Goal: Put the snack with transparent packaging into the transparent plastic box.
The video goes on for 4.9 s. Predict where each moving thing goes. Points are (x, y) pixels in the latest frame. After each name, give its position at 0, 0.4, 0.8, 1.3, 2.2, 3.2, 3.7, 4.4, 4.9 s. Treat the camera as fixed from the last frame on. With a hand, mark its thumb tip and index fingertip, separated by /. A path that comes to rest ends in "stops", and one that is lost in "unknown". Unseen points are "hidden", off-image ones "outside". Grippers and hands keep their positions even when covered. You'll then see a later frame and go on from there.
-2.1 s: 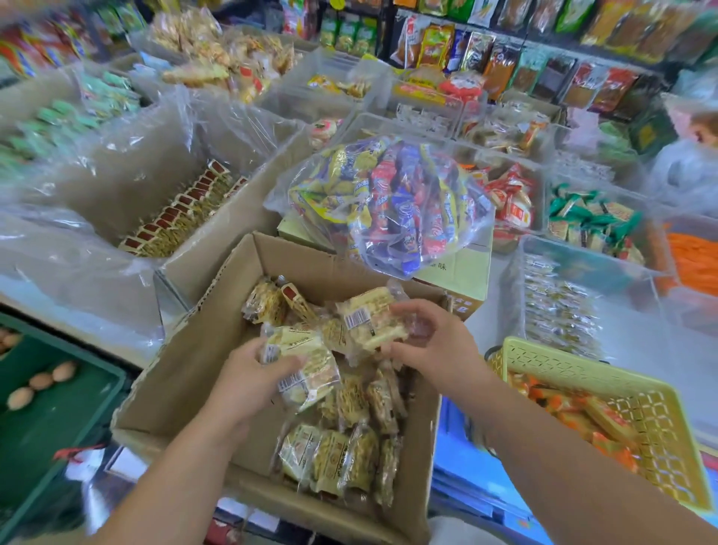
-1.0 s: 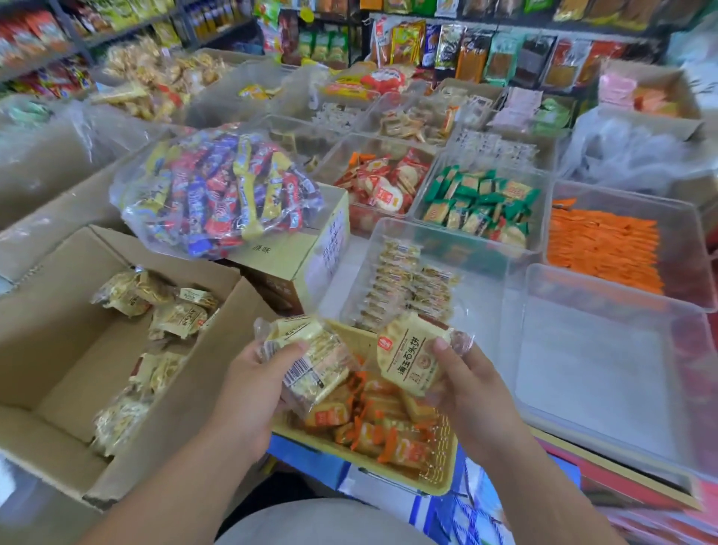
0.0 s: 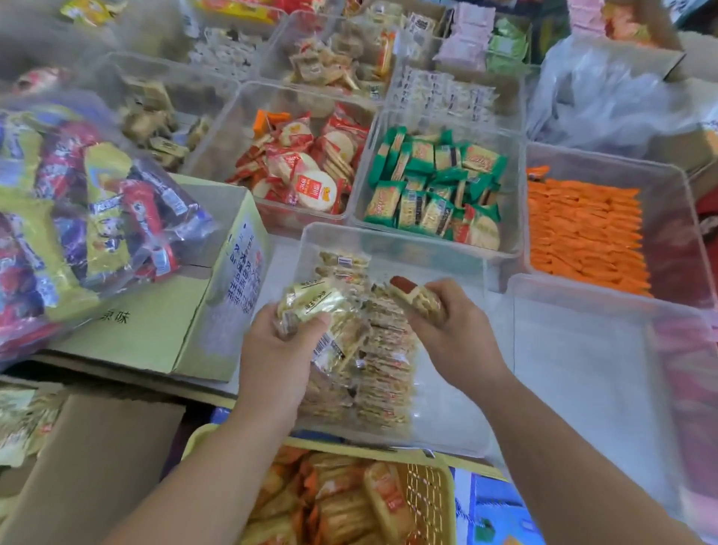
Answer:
clear-wrapped biscuit packet: (417, 299) (391, 277) (385, 285) (380, 286) (391, 284) stops
clear-wrapped biscuit packet: (323, 324) (310, 309) (308, 312) (316, 318) (288, 350) (350, 332) (400, 319) (383, 337) (300, 278)
clear-wrapped biscuit packet: hidden hidden hidden hidden (390, 361) (398, 342) (450, 269) (387, 270) (395, 269)
left hand: (323, 311)/(307, 299) (309, 301)/(296, 295) (312, 305)/(298, 294) (316, 308)/(305, 297) (260, 315)/(284, 330) (366, 327)/(360, 319) (423, 307)/(408, 275) (403, 325)/(389, 307) (295, 259)/(283, 250)
right hand: (406, 308)/(418, 303) (404, 275)/(402, 276) (379, 272)/(384, 269) (370, 275)/(379, 263) (398, 378)/(409, 353) (372, 354)/(380, 333) (467, 280)/(454, 251) (414, 275)/(386, 254) (400, 262)/(414, 257)

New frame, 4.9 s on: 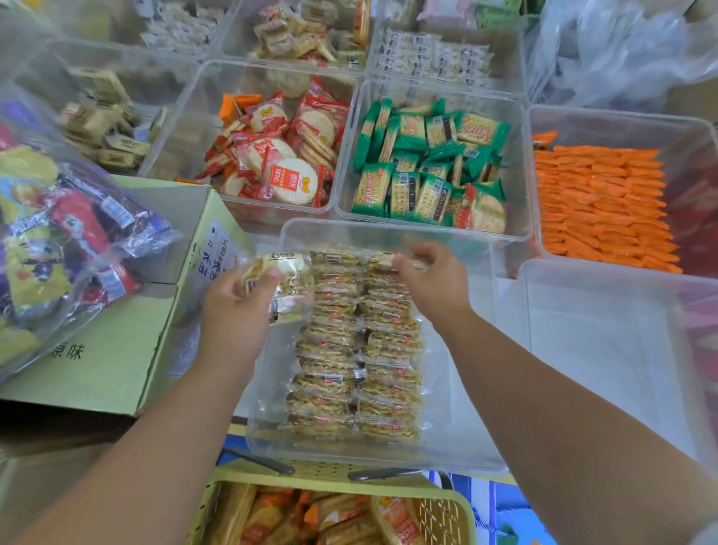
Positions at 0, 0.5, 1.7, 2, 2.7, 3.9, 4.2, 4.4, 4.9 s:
clear-wrapped biscuit packet: (280, 285) (309, 298) (317, 294) (317, 296) (320, 292) outside outside (481, 492) (455, 437)
left hand: (272, 265)/(259, 255) (305, 281)/(295, 275) (310, 284)/(296, 277) (309, 282)/(297, 280) (313, 284)/(296, 281) outside/(395, 495) outside/(417, 509) (476, 500)/(473, 495) (473, 519)/(415, 434)
right hand: (395, 255)/(411, 248) (388, 252)/(399, 283) (386, 282)/(410, 283) (383, 278)/(422, 249) (348, 301)/(369, 253) outside/(488, 543) outside/(444, 509) (493, 502)/(471, 479) (491, 441)/(462, 432)

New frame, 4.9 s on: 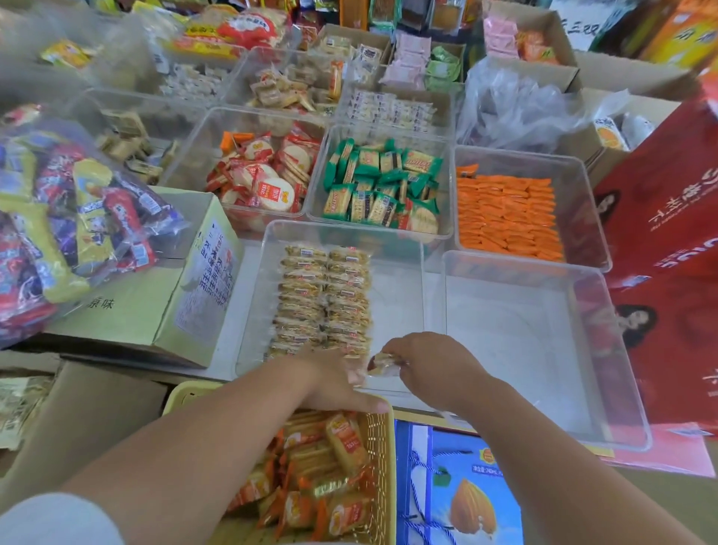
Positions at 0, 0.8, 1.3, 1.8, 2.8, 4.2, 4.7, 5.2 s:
clear-wrapped biscuit packet: (384, 364) (361, 376) (360, 374) hidden hidden hidden hidden hidden
clear-wrapped biscuit packet: hidden hidden hidden hidden outside outside outside (236, 496)
left hand: (389, 407)/(363, 380) (370, 399)/(347, 387) (371, 394)/(351, 378) (204, 471)/(193, 443) outside outside outside (161, 481)/(207, 464)
right hand: (408, 363)/(390, 362) (385, 370)/(394, 379) (377, 373)/(385, 383) (280, 392)/(280, 370) outside outside outside (290, 509)/(239, 476)

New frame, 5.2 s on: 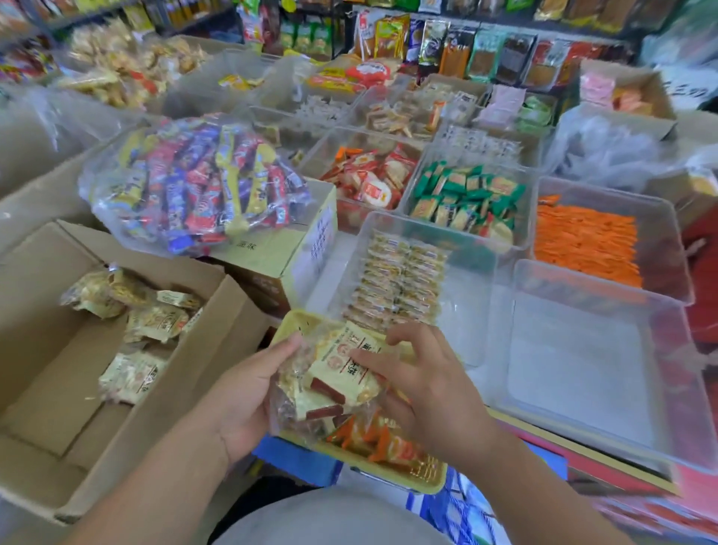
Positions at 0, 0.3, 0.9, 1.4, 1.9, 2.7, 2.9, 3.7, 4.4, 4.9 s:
clear-wrapped biscuit packet: (348, 365) (411, 334) (448, 318) (441, 342) (431, 345) hidden hidden (444, 346) stops
clear-wrapped biscuit packet: hidden (361, 340) (369, 298) (372, 298) (374, 299) (386, 311) (392, 316) (450, 317) (437, 337) (435, 334)
clear-wrapped biscuit packet: hidden hidden hidden hidden hidden hidden (389, 360) (376, 322) stops
left hand: (305, 337)/(327, 345) (352, 305)/(364, 317) (349, 280)/(360, 285) (352, 280)/(361, 283) (355, 279)/(363, 281) (380, 282)/(399, 292) (390, 280)/(406, 296) (364, 310)/(370, 295) stops
right hand: (382, 388)/(357, 345) (438, 347)/(426, 314) (467, 309)/(446, 304) (462, 334)/(451, 331) (453, 352)/(448, 352) (411, 344)/(399, 285) (411, 336)/(400, 294) (470, 314)/(447, 309) (452, 335)/(445, 334) (434, 330)/(445, 329)

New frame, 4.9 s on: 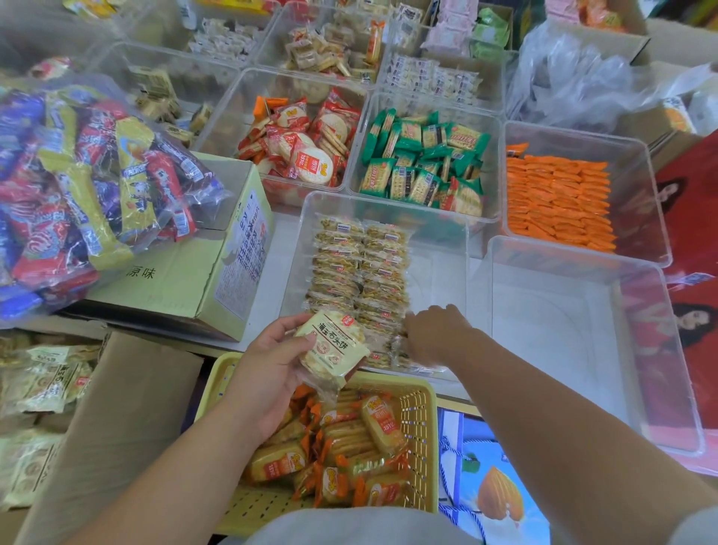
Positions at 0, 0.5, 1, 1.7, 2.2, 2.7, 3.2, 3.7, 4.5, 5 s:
clear-wrapped biscuit packet: (406, 339) (414, 338) (422, 337) (422, 337) (422, 337) (422, 337) (422, 337) (422, 337) hidden hidden
clear-wrapped biscuit packet: (332, 345) (361, 357) (420, 297) (413, 320) (423, 325) (423, 325) (423, 325) (423, 325) (423, 325) hidden
left hand: (313, 341)/(316, 319) (351, 335)/(358, 321) (326, 339)/(281, 285) (322, 334)/(280, 287) (323, 331)/(278, 278) (328, 307)/(286, 261) (328, 305)/(289, 259) (328, 308)/(288, 259) (251, 383)/(238, 356) outside
right hand: (404, 338)/(417, 331) (399, 361)/(381, 326) (453, 302)/(432, 288) (437, 325)/(428, 330) (386, 274)/(422, 273) (401, 242)/(408, 239) (404, 250)/(406, 274) (385, 336)/(415, 330) (326, 355)/(336, 318) outside

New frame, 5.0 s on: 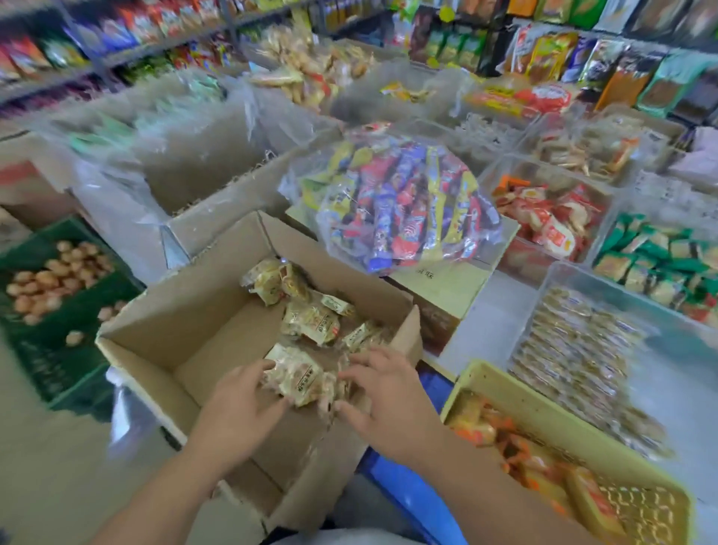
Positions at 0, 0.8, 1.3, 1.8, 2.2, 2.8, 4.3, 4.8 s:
bunch of clear-wrapped biscuit packets: (294, 374) (310, 390) (329, 396) (287, 359) (232, 362) (260, 337) (695, 442) (642, 389)
clear-wrapped biscuit packet: hidden (300, 457) (300, 457) (300, 457) (291, 472) (347, 355) outside outside
left hand: (292, 397)/(275, 365) (327, 376)/(313, 342) (345, 404)/(337, 369) (284, 362)/(298, 330) (241, 364)/(236, 334) (263, 343)/(249, 309) (717, 441)/(673, 391) (622, 382)/(630, 361)
right hand: (335, 400)/(337, 371) (320, 391)/(333, 387) (322, 389)/(330, 381) (321, 408)/(329, 391) (314, 455)/(309, 451) (376, 332)/(372, 358) outside/(693, 432) (713, 427)/(702, 413)

